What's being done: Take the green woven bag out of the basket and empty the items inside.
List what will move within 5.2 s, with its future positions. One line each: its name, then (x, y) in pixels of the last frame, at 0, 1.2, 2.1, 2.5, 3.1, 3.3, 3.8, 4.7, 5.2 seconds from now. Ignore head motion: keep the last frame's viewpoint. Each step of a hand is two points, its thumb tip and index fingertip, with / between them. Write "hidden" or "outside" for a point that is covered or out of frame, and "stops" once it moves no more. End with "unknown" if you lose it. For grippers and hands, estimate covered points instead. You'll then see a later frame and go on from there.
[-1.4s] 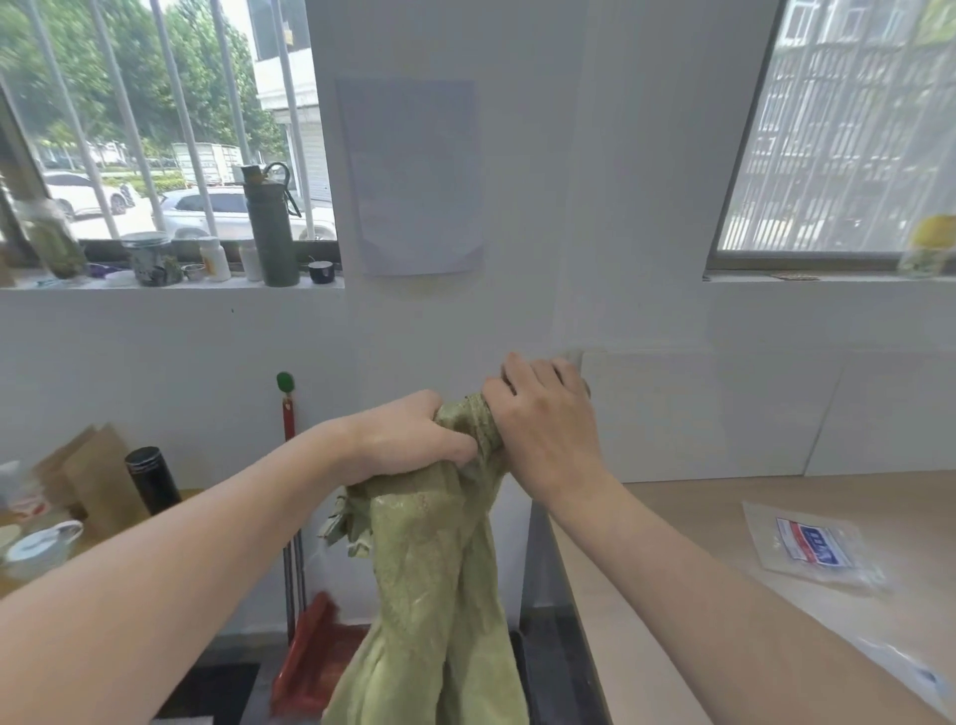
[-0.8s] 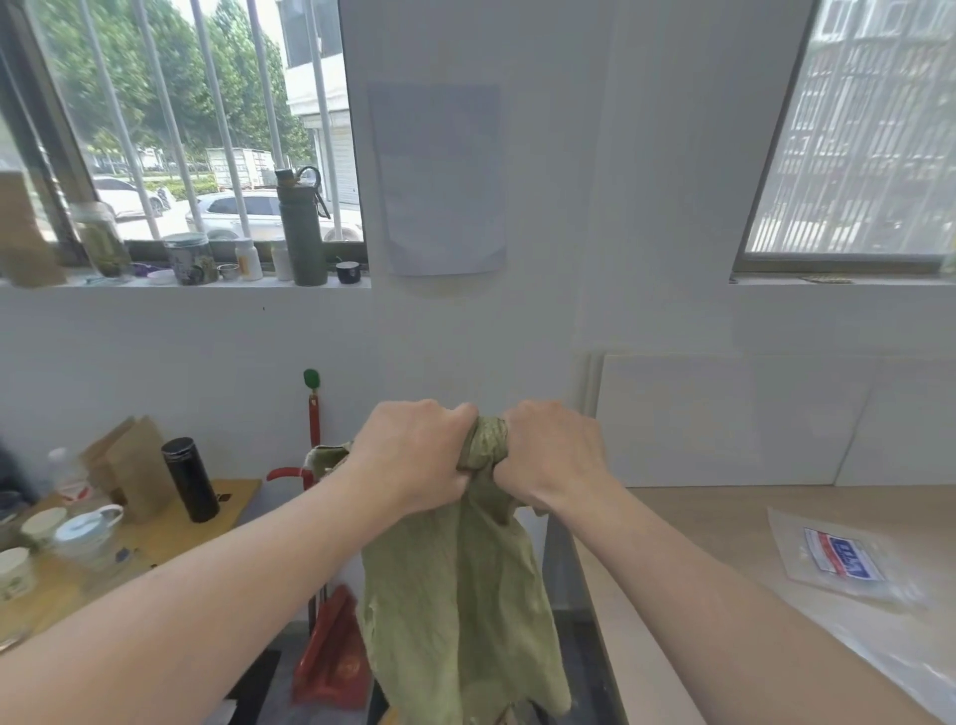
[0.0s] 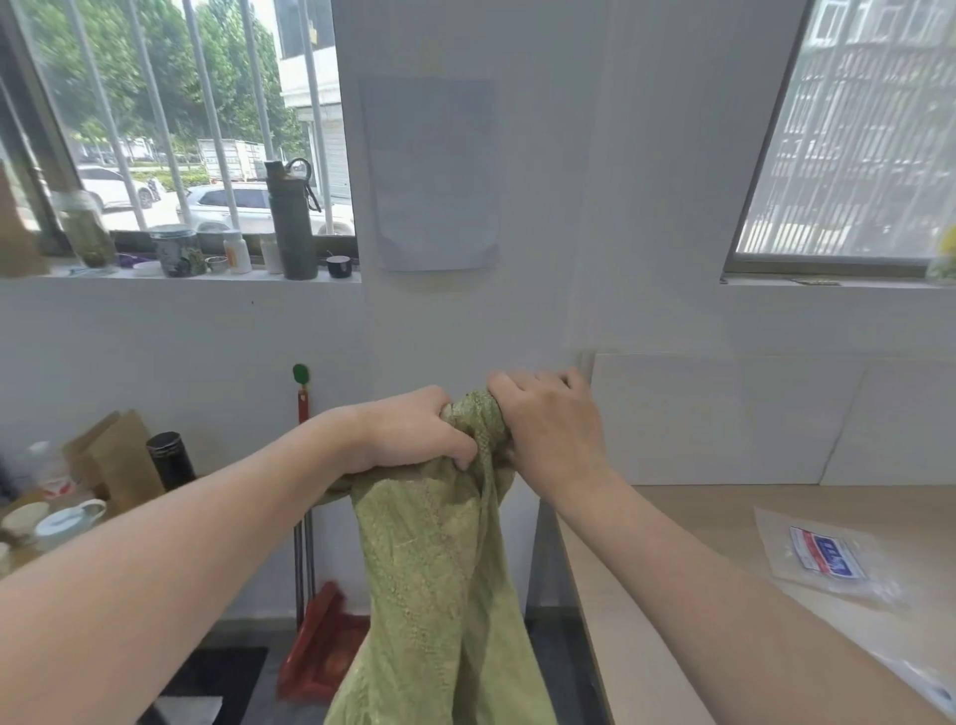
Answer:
green woven bag: (441, 561) (454, 556) (442, 530) (446, 530) (467, 541) (451, 532) (437, 530) (444, 533) (441, 540)
left hand: (469, 460)/(453, 464) (477, 440)/(474, 426) (453, 436)/(456, 425) (466, 433)/(460, 436) (458, 435)/(443, 403) (454, 437)/(435, 423) (469, 445)/(453, 445) (461, 443)/(452, 430) (469, 447)/(447, 441)
right hand: (523, 452)/(513, 415) (530, 406)/(510, 388) (493, 440)/(476, 400) (505, 439)/(500, 402) (512, 436)/(506, 431) (494, 435)/(498, 408) (542, 413)/(524, 402) (489, 464)/(486, 390) (519, 445)/(511, 396)

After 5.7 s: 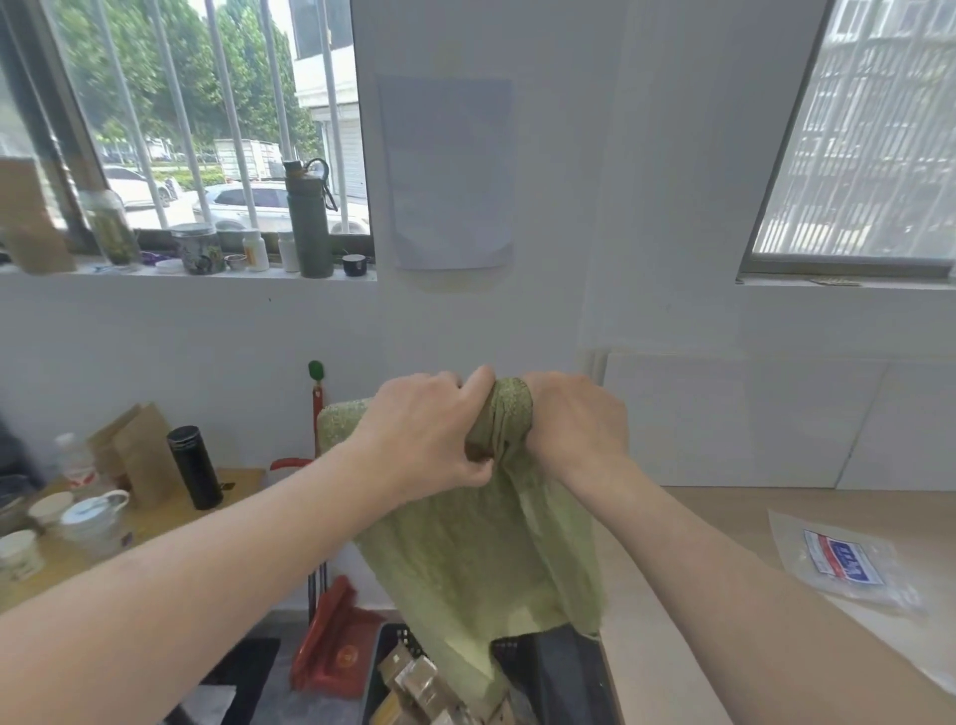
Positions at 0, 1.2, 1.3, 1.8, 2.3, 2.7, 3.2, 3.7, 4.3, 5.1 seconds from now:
green woven bag: (475, 531) (496, 539) (493, 523) (476, 496) (471, 493) (469, 478) (471, 471) (439, 484) (471, 466) (450, 486)
left hand: (496, 462)/(477, 393) (506, 463)/(479, 422) (506, 456)/(494, 392) (489, 423)/(474, 409) (503, 456)/(477, 443) (458, 446)/(462, 364) (474, 408)/(452, 401) (481, 442)/(470, 439) (420, 446)/(463, 370) (489, 446)/(480, 435)
right hand: (531, 406)/(524, 410) (536, 416)/(528, 406) (528, 409)/(532, 412) (503, 461)/(504, 374) (560, 439)/(541, 396) (528, 419)/(523, 410) (517, 440)/(523, 362) (540, 407)/(528, 375) (523, 427)/(515, 416) (546, 433)/(537, 390)

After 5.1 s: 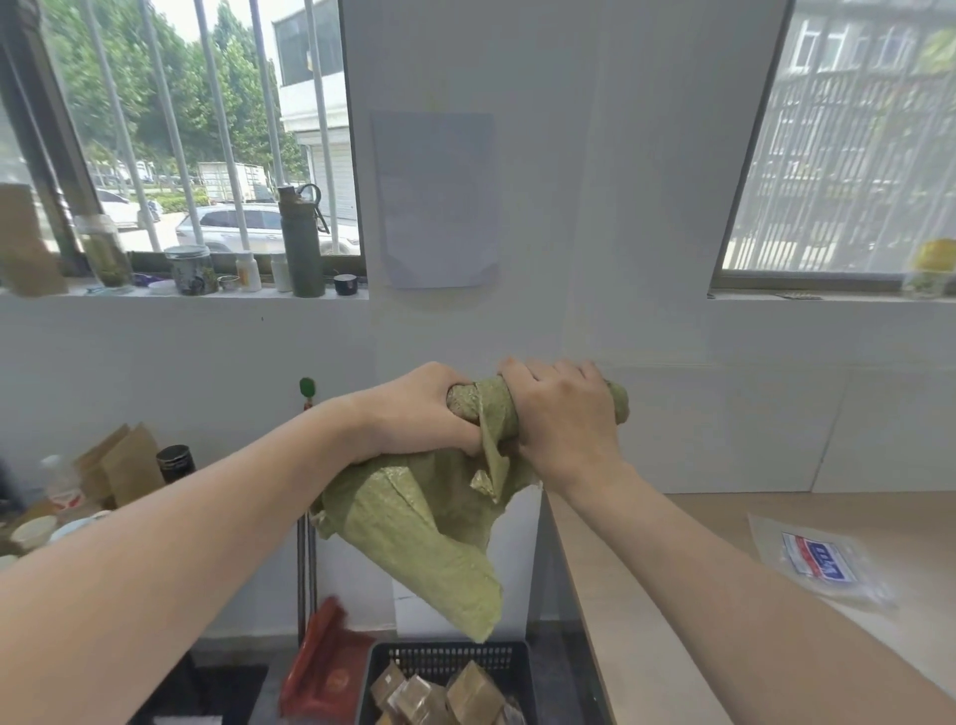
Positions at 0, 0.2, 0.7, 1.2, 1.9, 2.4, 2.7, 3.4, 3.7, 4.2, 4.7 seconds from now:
green woven bag: (445, 486) (451, 493) (486, 440) (455, 465) (475, 417) (472, 424) (474, 429) (347, 537) (370, 613) outside outside
left hand: (481, 446)/(472, 437) (491, 469)/(484, 423) (464, 450)/(460, 396) (478, 422)/(460, 418) (434, 445)/(445, 359) (438, 418)/(438, 409) (463, 442)/(456, 439) (270, 554)/(305, 500) (312, 640)/(314, 555) outside/(392, 695) outside
right hand: (533, 436)/(524, 395) (539, 432)/(526, 409) (518, 424)/(515, 397) (517, 435)/(514, 376) (514, 423)/(509, 409) (485, 455)/(490, 370) (513, 432)/(501, 393) (308, 604)/(333, 545) (334, 706)/(369, 631) outside outside

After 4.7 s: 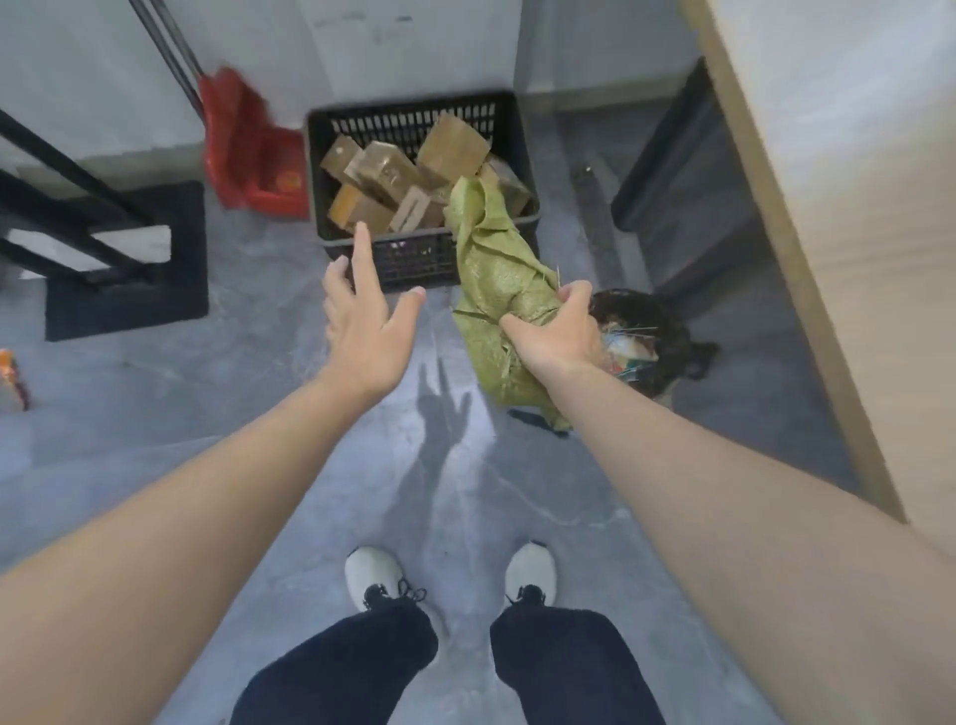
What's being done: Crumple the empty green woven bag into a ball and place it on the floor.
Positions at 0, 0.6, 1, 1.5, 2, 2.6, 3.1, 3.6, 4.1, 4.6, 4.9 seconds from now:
green woven bag: (500, 299) (476, 361) (468, 378) (458, 393) stops
green and black utility knife: (538, 422) (538, 422) (538, 422) (538, 422) (527, 422) (527, 416) (511, 393) (485, 361) (446, 235) outside outside
left hand: (412, 287)/(358, 224) (431, 365)/(404, 336) (443, 374)/(420, 351) (458, 377)/(437, 353) (451, 374)/(441, 350) (449, 376)/(439, 352) (450, 370)/(440, 345) (434, 347)/(417, 313) (358, 205)/(323, 145) outside outside
right hand: (505, 316)/(555, 303) (469, 377)/(501, 371) (460, 388)/(492, 382) (484, 421)/(485, 399) (527, 414)/(523, 401) (535, 422)/(539, 408) (506, 390)/(517, 389) (493, 362)/(486, 357) (467, 268)/(450, 222) (543, 21)/outside outside

